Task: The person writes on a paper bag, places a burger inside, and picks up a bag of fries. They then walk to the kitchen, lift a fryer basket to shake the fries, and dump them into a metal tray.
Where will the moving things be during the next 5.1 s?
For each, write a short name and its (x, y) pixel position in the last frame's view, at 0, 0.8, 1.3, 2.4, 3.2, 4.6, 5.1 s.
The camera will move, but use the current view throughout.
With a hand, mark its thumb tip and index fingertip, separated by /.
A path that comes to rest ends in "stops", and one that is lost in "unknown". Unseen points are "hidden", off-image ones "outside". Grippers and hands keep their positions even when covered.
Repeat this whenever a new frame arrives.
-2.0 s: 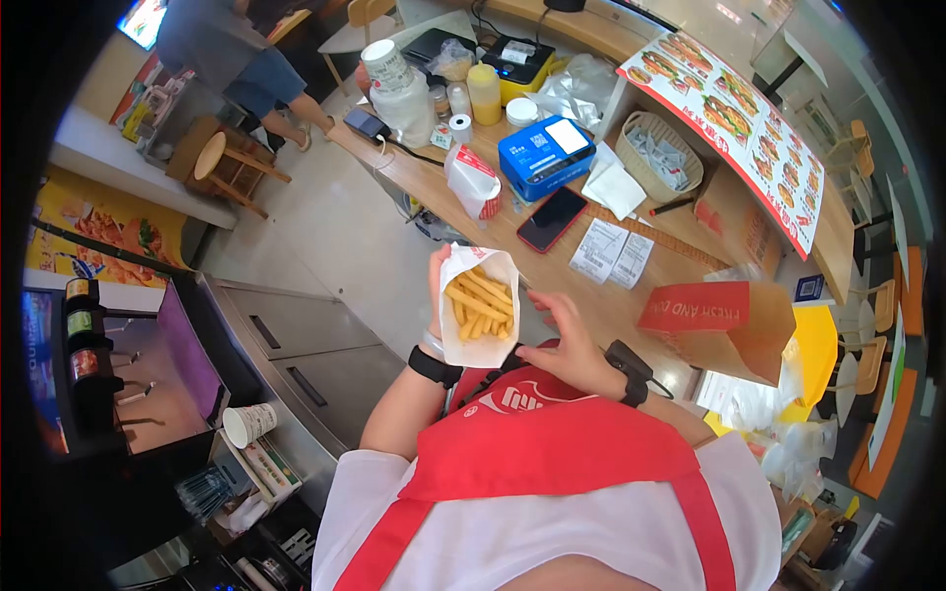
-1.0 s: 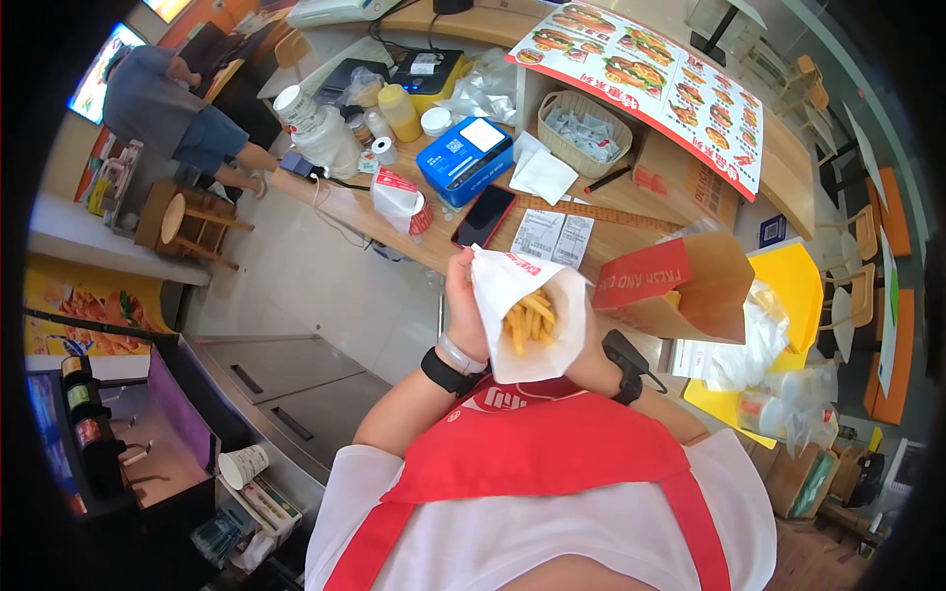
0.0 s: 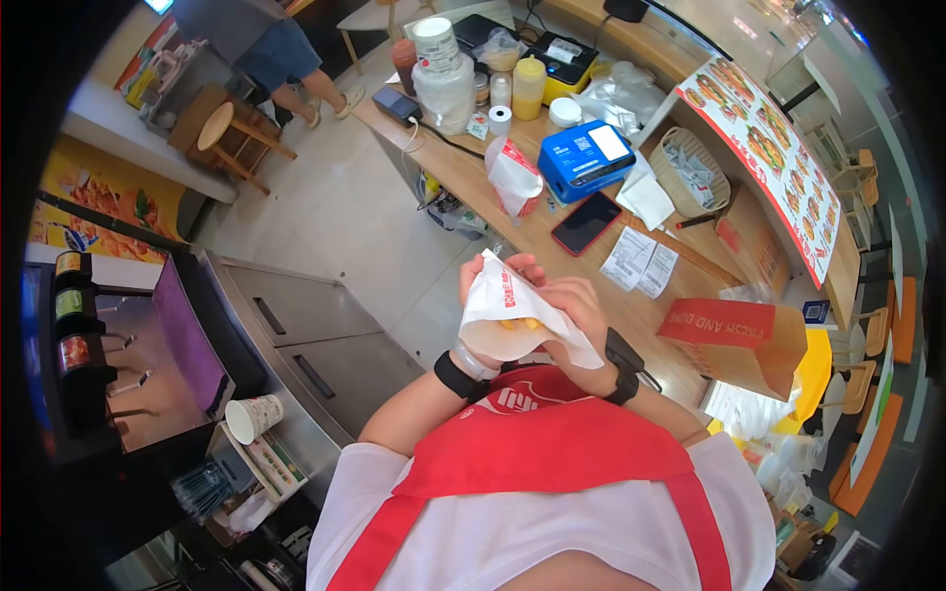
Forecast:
white and red paper fry bag: (517, 313) (545, 369) (553, 455) outside outside (256, 134) (217, 90)
portion of french fries: (517, 324) (542, 369) (549, 460) hidden hidden hidden hidden
left hand: (475, 257)/(525, 258) (475, 327)/(529, 319) (481, 461)/(529, 432) outside outside (227, 157)/(253, 132) (197, 106)/(216, 91)
right hand: (528, 329)/(540, 298) (548, 384)/(558, 340) (561, 467)/(556, 433) outside outside (285, 154)/(282, 160) (257, 87)/(254, 91)

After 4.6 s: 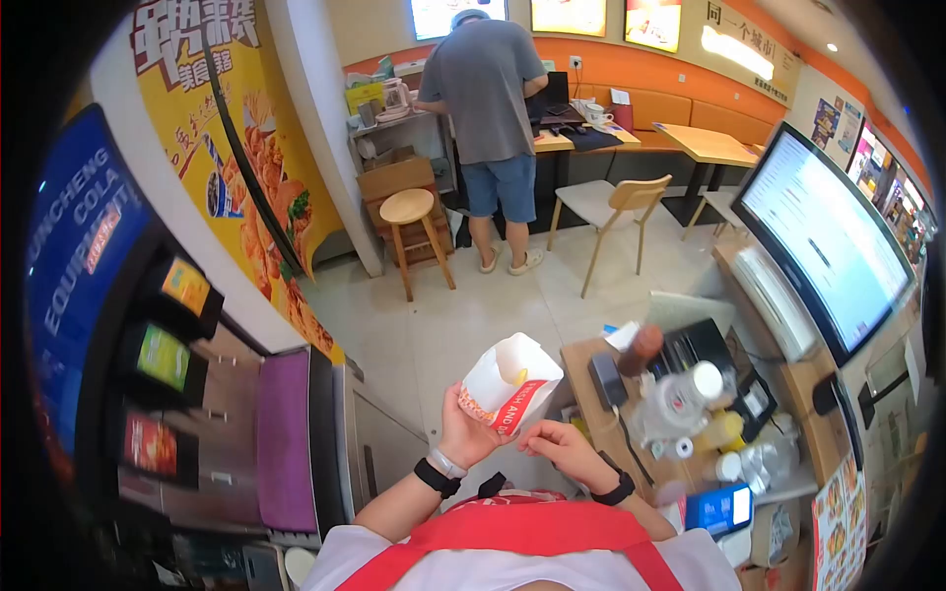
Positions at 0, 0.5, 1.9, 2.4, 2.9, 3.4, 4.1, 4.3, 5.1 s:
white and red paper fry bag: (510, 384) (461, 228) (246, 188) (178, 252) (136, 285) (112, 358) (94, 463) (95, 489) hidden
portion of french fries: hidden hidden (245, 185) (179, 250) hidden hidden hidden hidden hidden
yellow printed door curtain: (244, 163) (244, 163) (228, 180) (237, 181) hidden hidden hidden hidden hidden
left hand: (465, 382)/(505, 372) (430, 225)/(458, 226) (239, 184)/(240, 195) (173, 259)/(175, 256) (134, 290)/(135, 290) (112, 357)/(112, 362) (92, 461)/(94, 466) (94, 491)/(95, 493) unknown
right hand: (533, 440)/(525, 442) (503, 268)/(498, 269) (258, 193)/(255, 196) (229, 211)/(229, 212) (179, 257)/(179, 258) (125, 351)/(126, 355) (90, 450)/(91, 453) (86, 476)/(91, 483) (88, 486)/(87, 486)

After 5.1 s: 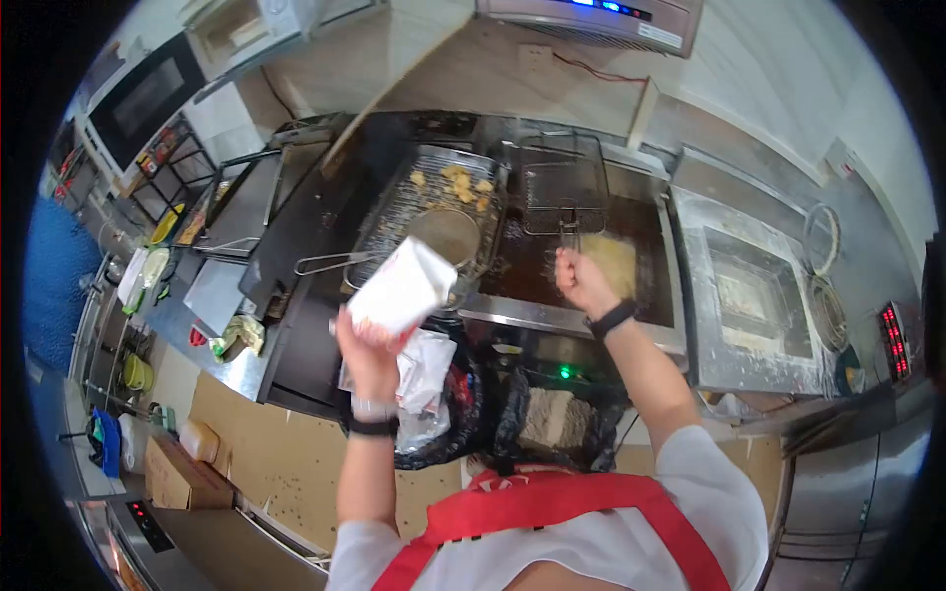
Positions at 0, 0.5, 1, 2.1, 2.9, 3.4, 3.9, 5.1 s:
white and red paper fry bag: (401, 291) (565, 232) (425, 279) (391, 400) (413, 400) (429, 400) (436, 401) (473, 405)
portion of french fries: hidden (570, 265) (535, 252) (545, 245) (538, 261) (533, 263) stops
wire fryer basket: (562, 183) (571, 266) (544, 238) (542, 242) (537, 253) stops
left hand: (343, 312)/(370, 294) (569, 223)/(549, 204) (377, 290)/(391, 286) (343, 413)/(362, 398) (364, 405)/(384, 397) (379, 401)/(402, 393) (384, 402)/(407, 393) (422, 400)/(454, 395)
right hand: (562, 254)/(560, 253) (612, 352)/(605, 355) (572, 298)/(569, 297) (553, 267)/(551, 264) (528, 306)/(525, 307) (515, 319)/(509, 319) (513, 336)/(506, 341) (564, 443)/(562, 446)

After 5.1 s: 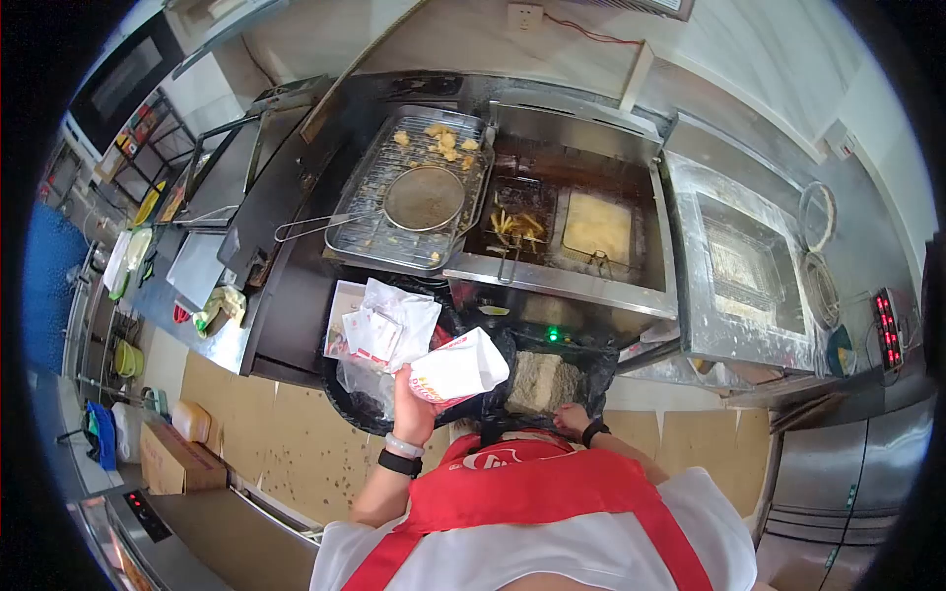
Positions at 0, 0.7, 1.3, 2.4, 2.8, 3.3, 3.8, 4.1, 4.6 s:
white and red paper fry bag: (458, 368) (454, 365) (453, 367) (452, 371) (450, 373) (480, 366) (634, 385) (654, 411) (692, 470)
left hand: (404, 364)/(438, 358) (402, 364)/(436, 355) (401, 365)/(434, 356) (399, 373)/(430, 359) (397, 375)/(428, 361) (430, 357)/(464, 353) (612, 351)/(630, 361) (648, 373)/(657, 391) (699, 438)/(699, 454)
right hand: (553, 408)/(550, 411) (571, 417)/(569, 417) (569, 416)/(569, 418) (569, 418)/(568, 417) (568, 413)/(566, 415) (578, 406)/(576, 411) (637, 490)/(632, 491) (588, 537)/(583, 540) (596, 547)/(591, 545)

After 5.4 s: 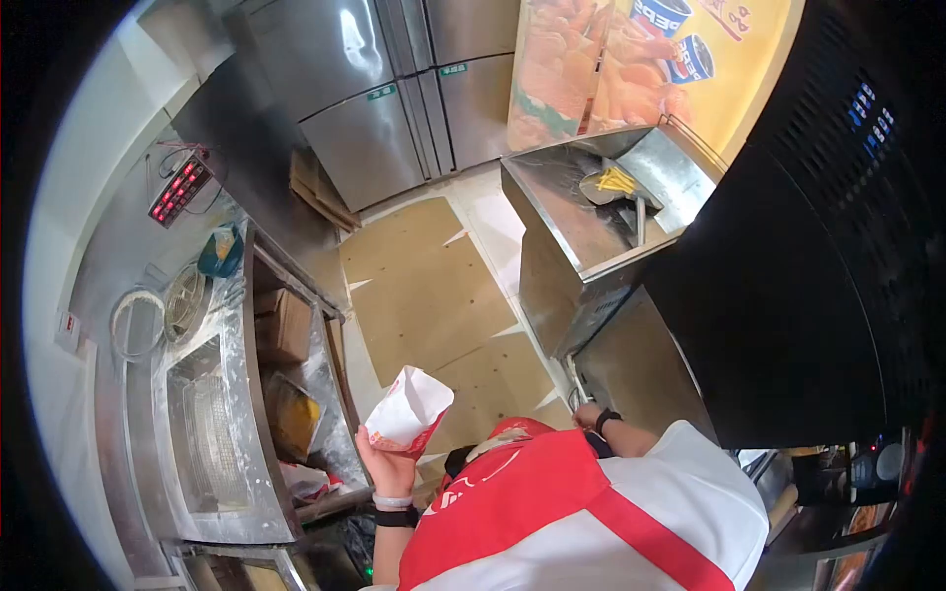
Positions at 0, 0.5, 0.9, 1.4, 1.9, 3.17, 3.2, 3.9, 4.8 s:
white and red paper fry bag: (408, 412) (401, 433) (405, 416) (353, 370) hidden (472, 151) (476, 147) (476, 131) (500, 135)
small pile of french fries: (616, 182) (616, 182) (616, 182) (616, 182) (616, 182) (616, 182) (616, 182) (613, 205) (636, 199)
left hand: (359, 426)/(386, 403) (358, 452)/(379, 428) (361, 433)/(384, 409) (314, 383)/(337, 365) unknown
right hand: (574, 418)/(575, 419) (531, 393)/(532, 396) (548, 407)/(550, 409) (526, 388)/(529, 389) (473, 359)/(470, 362) (624, 226)/(626, 226) (625, 226)/(625, 226) (627, 240)/(633, 247) (624, 207)/(621, 212)

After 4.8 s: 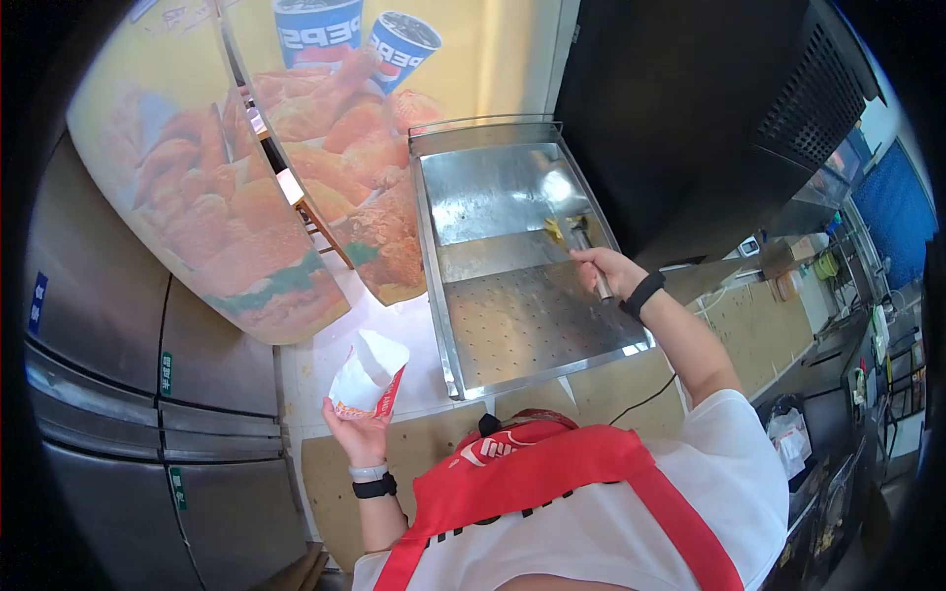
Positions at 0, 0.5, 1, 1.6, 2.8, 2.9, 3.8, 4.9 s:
white and red paper fry bag: (368, 377) (365, 387) (358, 392) (363, 391) (380, 411) (413, 405) (766, 434) (835, 399)
metal fry scoop: (573, 236) (488, 266) (484, 246) (499, 251) (499, 251) (499, 251) hidden hidden
single french fry: hidden hidden hidden hidden (564, 214) (584, 239) (753, 480) hidden
left hand: (325, 398)/(348, 374) (325, 409)/(344, 386) (319, 419)/(339, 392) (323, 413)/(344, 389) (326, 424)/(353, 393) (355, 402)/(386, 375) (773, 404)/(771, 417) (845, 376)/(840, 391)
right hand: (572, 253)/(588, 261) (542, 282)/(554, 279) (534, 262)/(543, 249) (570, 240)/(570, 242) (557, 231)/(565, 233) (585, 241)/(588, 246) (755, 478)/(752, 482) (791, 498)/(792, 494)

